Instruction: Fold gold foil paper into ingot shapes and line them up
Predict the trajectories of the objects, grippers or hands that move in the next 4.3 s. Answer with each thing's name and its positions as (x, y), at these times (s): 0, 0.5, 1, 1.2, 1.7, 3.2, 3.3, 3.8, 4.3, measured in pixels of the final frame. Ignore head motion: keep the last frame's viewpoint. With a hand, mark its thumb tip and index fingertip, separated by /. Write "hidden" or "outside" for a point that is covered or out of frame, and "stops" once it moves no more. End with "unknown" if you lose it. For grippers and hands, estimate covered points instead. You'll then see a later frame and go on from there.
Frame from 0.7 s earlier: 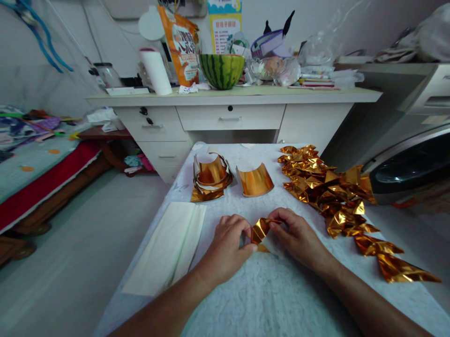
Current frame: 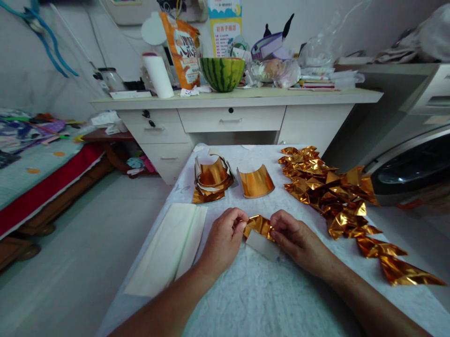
left hand: (242, 224)/(248, 224) (241, 221)/(247, 222) (243, 226)/(251, 230) (244, 229)/(254, 231) (247, 244)/(254, 245) (255, 246)/(255, 250) (253, 245)/(254, 250) stops
right hand: (270, 231)/(274, 234) (267, 241)/(262, 244) (268, 242)/(262, 247) (268, 247)/(261, 248) (271, 256)/(260, 253) (270, 249)/(266, 248) (270, 249)/(266, 247) (269, 242)/(265, 245) (269, 246)/(264, 245)

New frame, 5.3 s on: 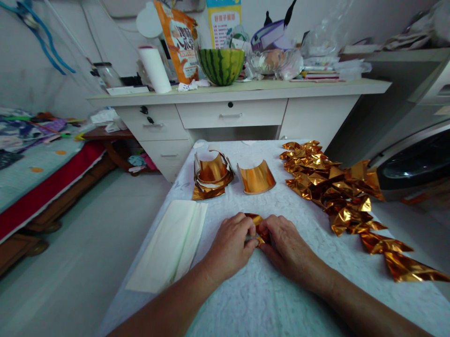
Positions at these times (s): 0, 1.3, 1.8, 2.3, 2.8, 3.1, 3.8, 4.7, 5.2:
left hand: (252, 241)/(254, 241) (253, 244)/(256, 242) (249, 244)/(256, 241) (249, 243)/(256, 242) (242, 241)/(255, 241) (238, 230)/(249, 229) (243, 224)/(251, 222) (246, 231)/(254, 230) (253, 234)/(255, 236)
right hand: (264, 241)/(263, 239) (263, 241)/(258, 230) (274, 245)/(258, 230) (279, 252)/(261, 238) (261, 243)/(257, 242) (262, 246)/(259, 249) (269, 240)/(265, 242) (269, 237)/(272, 243) (276, 232)/(274, 237)

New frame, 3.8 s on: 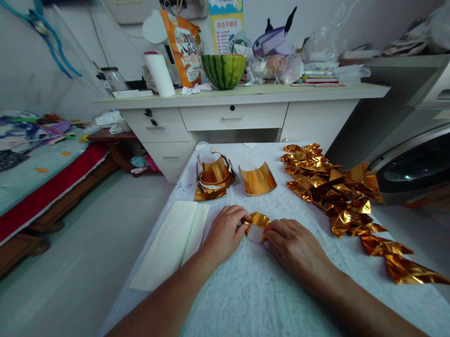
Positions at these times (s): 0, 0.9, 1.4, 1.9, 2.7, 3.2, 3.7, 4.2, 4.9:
left hand: (244, 225)/(252, 224) (247, 232)/(255, 231) (254, 235)/(256, 237) (254, 235)/(257, 237) (253, 236)/(260, 232) (253, 229)/(251, 236) (251, 228)/(249, 233) (250, 228)/(244, 231) (251, 229)/(260, 227)
right hand: (270, 241)/(266, 243) (270, 238)/(273, 244) (277, 233)/(275, 239) (274, 232)/(272, 239) (271, 234)/(269, 240) (272, 227)/(271, 235) (273, 228)/(271, 232) (274, 227)/(273, 229) (268, 227)/(268, 231)

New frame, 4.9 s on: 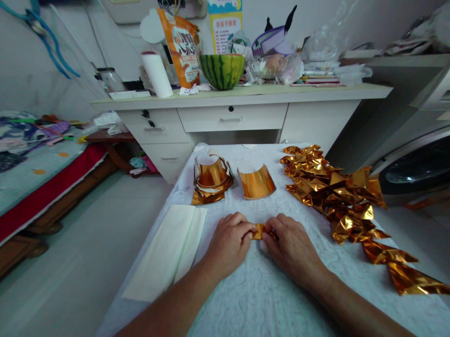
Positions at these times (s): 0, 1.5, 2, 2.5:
left hand: (249, 234)/(258, 232) (242, 233)/(257, 231) (251, 247)/(257, 233) (251, 235)/(258, 231)
right hand: (267, 232)/(267, 236) (282, 232)/(271, 226) (272, 239)/(270, 233) (272, 234)/(269, 237)

